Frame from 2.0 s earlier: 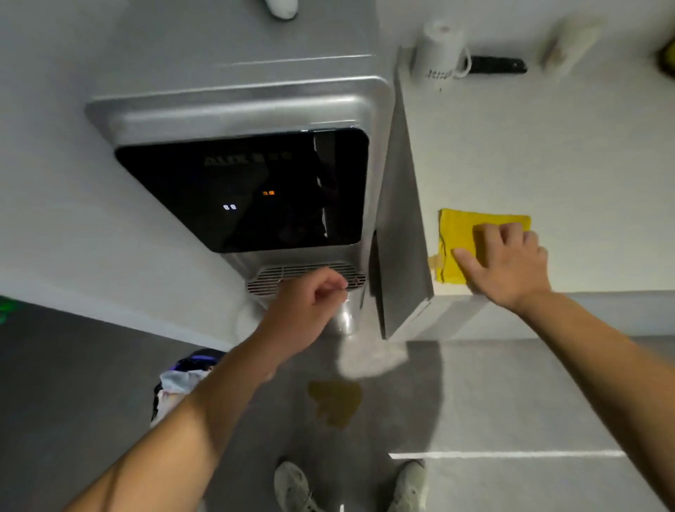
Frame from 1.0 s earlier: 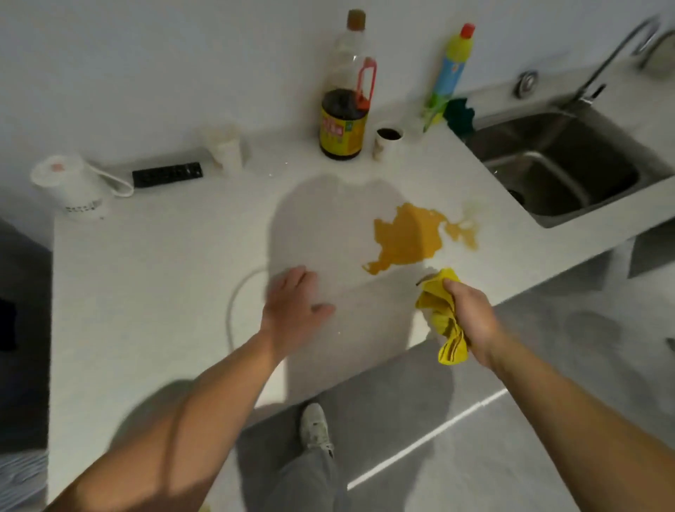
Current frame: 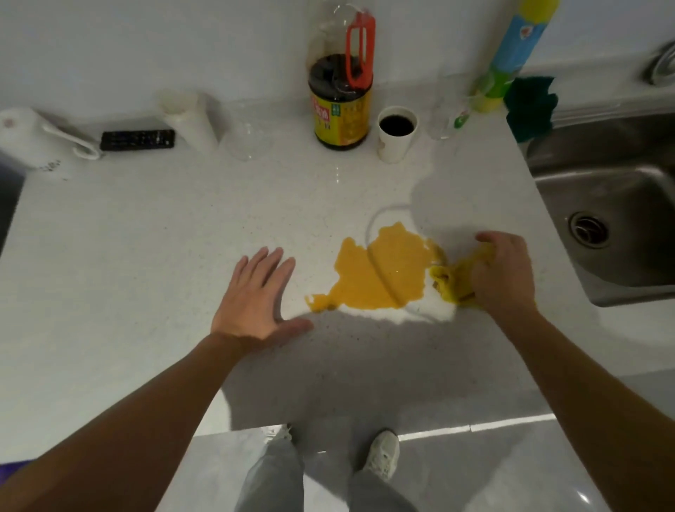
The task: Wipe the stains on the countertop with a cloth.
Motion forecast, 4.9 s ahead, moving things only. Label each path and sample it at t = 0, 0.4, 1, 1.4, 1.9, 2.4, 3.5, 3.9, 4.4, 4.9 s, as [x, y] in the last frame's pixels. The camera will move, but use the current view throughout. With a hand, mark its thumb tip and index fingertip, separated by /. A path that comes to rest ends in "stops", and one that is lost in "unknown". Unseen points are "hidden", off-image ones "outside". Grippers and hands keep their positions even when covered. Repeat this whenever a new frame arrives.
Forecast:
yellow cloth: [462, 278] [468, 239] [451, 289] [418, 253] [399, 236] [398, 271] [350, 239] [376, 289] [353, 235] [323, 230]
left hand: [313, 320]/[290, 256] [312, 319]/[288, 257] [311, 320]/[287, 259] [310, 316]/[287, 259] [309, 312]/[288, 258] [286, 292]/[286, 262] [244, 308]/[250, 276] [242, 309]/[247, 275] [239, 311]/[248, 277] [244, 305]/[238, 266]
right hand: [481, 266]/[480, 239] [447, 250]/[461, 217] [417, 307]/[437, 265] [421, 228]/[425, 221] [386, 233]/[392, 230] [389, 262]/[396, 265] [336, 255]/[340, 222] [366, 311]/[368, 273] [324, 235]/[358, 218] [319, 254]/[310, 218]

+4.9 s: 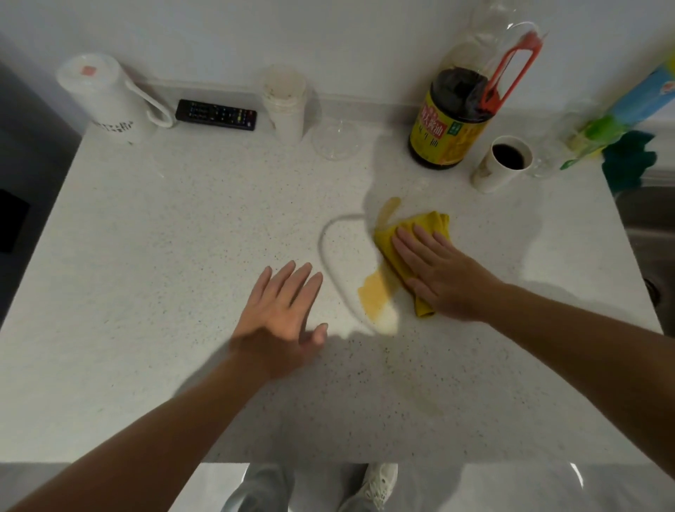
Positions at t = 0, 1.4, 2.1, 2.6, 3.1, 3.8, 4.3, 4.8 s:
yellow cloth: [415, 253] [347, 283] [394, 205] [390, 305] [403, 379] [507, 277] [482, 328] [488, 311]
left hand: [321, 322]/[314, 275] [353, 273]/[306, 251] [384, 224]/[400, 184] [362, 329]/[399, 286] [418, 406]/[395, 349] [514, 302]/[508, 252] [505, 371]/[475, 303] [523, 349]/[479, 285]
right hand: [407, 279]/[401, 237] [508, 348]/[512, 318] [504, 343]/[512, 308] [505, 342]/[514, 310] [543, 355]/[537, 323] [579, 362]/[563, 331] [582, 364]/[569, 330] [577, 360]/[570, 326]

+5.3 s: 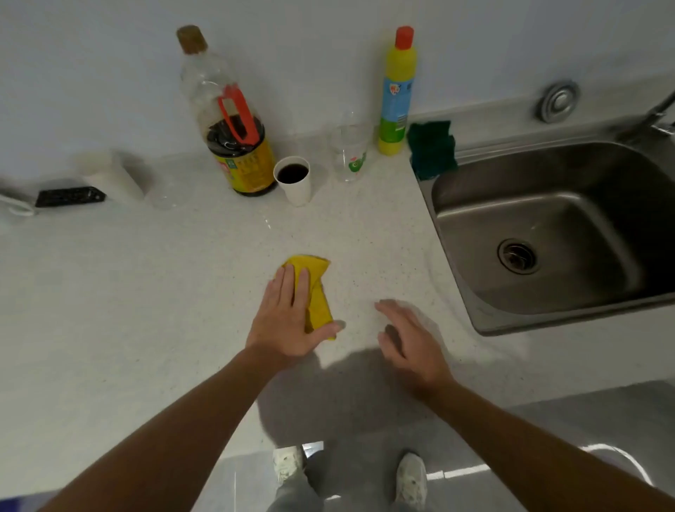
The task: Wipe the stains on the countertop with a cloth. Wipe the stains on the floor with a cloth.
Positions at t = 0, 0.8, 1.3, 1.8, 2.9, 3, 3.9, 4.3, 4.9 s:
yellow cloth: [311, 290] [352, 281] [367, 300] [376, 304] [333, 350] [334, 346] [202, 393] outside outside
left hand: [339, 323]/[301, 269] [390, 307]/[340, 259] [336, 319]/[310, 273] [263, 361]/[246, 320] [213, 366]/[212, 337] [167, 373]/[164, 344] [94, 453]/[108, 435] outside outside
right hand: [383, 331]/[378, 303] [447, 339]/[439, 314] [427, 306]/[421, 294] [371, 313]/[396, 299] [310, 374]/[332, 319] [308, 385]/[330, 329] [189, 402]/[214, 388] outside outside

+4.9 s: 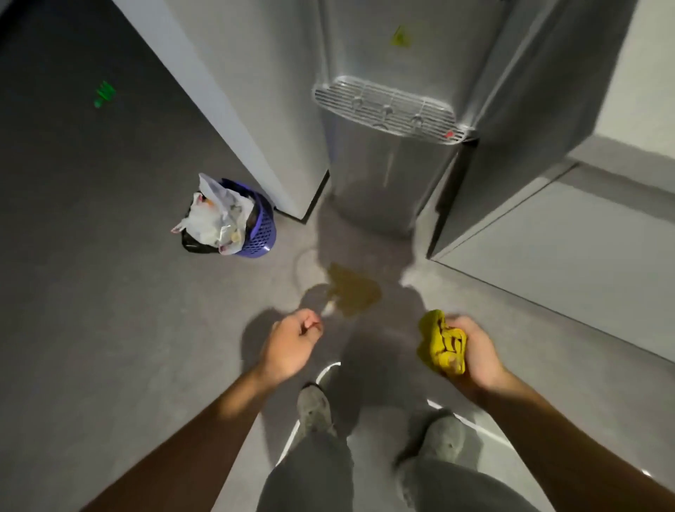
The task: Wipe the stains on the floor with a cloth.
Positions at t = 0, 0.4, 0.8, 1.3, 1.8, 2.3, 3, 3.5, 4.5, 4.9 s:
yellow cloth: [445, 343] [389, 294] [384, 290] [370, 288] [353, 300] [349, 303] [330, 268] [335, 286] [347, 309] [362, 275]
left hand: [317, 329]/[318, 337] [312, 296]/[307, 286] [317, 288]/[314, 274] [316, 289]/[314, 273] [317, 289]/[313, 275] [345, 317]/[344, 314] [331, 282]/[330, 261] [339, 300]/[335, 279] [354, 325]/[348, 302] [367, 290]/[365, 267]
right hand: [444, 323]/[448, 327] [388, 294]/[383, 286] [374, 293]/[379, 278] [367, 297]/[365, 281] [345, 297]/[357, 288] [368, 317]/[384, 289] [368, 315]/[385, 288] [377, 321]/[390, 290] [384, 324]/[405, 294] [392, 328]/[407, 294]

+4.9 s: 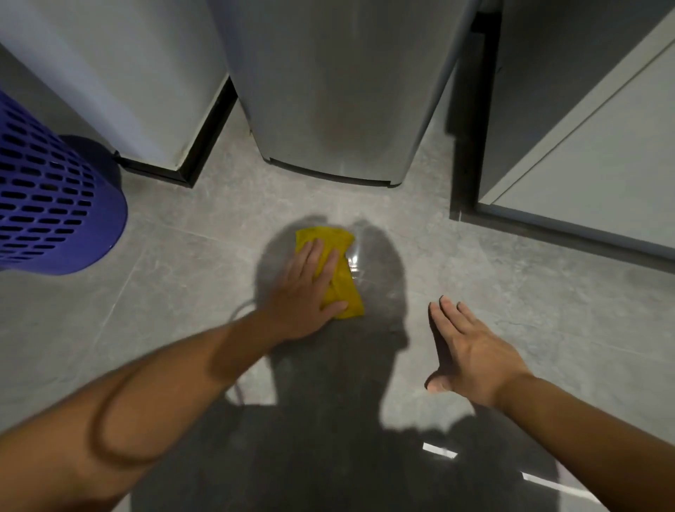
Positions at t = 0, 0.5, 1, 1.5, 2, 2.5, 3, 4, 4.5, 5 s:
yellow cloth: [329, 270] [327, 370] [360, 347] [386, 373] [453, 376] [362, 390] [243, 354] hidden [300, 336] [424, 348]
left hand: [346, 302]/[333, 252] [329, 417]/[334, 351] [386, 384]/[364, 325] [373, 420]/[394, 358] [443, 413]/[457, 373] [380, 413]/[389, 405] [285, 339]/[278, 328] unknown
right hand: [422, 383]/[439, 295] [438, 405]/[456, 311] [440, 407]/[458, 313] [449, 399]/[460, 318] [495, 417]/[502, 408] [460, 438]/[455, 437] [428, 409]/[416, 413] unknown

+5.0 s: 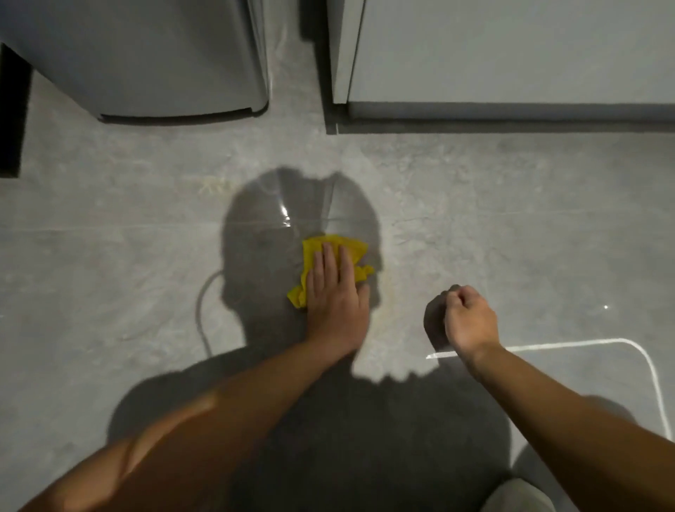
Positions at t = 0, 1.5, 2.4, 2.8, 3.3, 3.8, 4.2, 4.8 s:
yellow cloth: [330, 268] [346, 348] [347, 296] [242, 363] [184, 378] [279, 323] hidden hidden
left hand: [363, 281]/[339, 246] [346, 379]/[372, 350] [354, 321]/[371, 293] [255, 393]/[262, 379] [221, 402]/[212, 380] [285, 312]/[301, 304] unknown
right hand: [455, 293]/[445, 303] [414, 307]/[411, 309] [416, 288]/[410, 294] [374, 310]/[368, 318] [375, 314]/[363, 320] [350, 286]/[342, 290] unknown

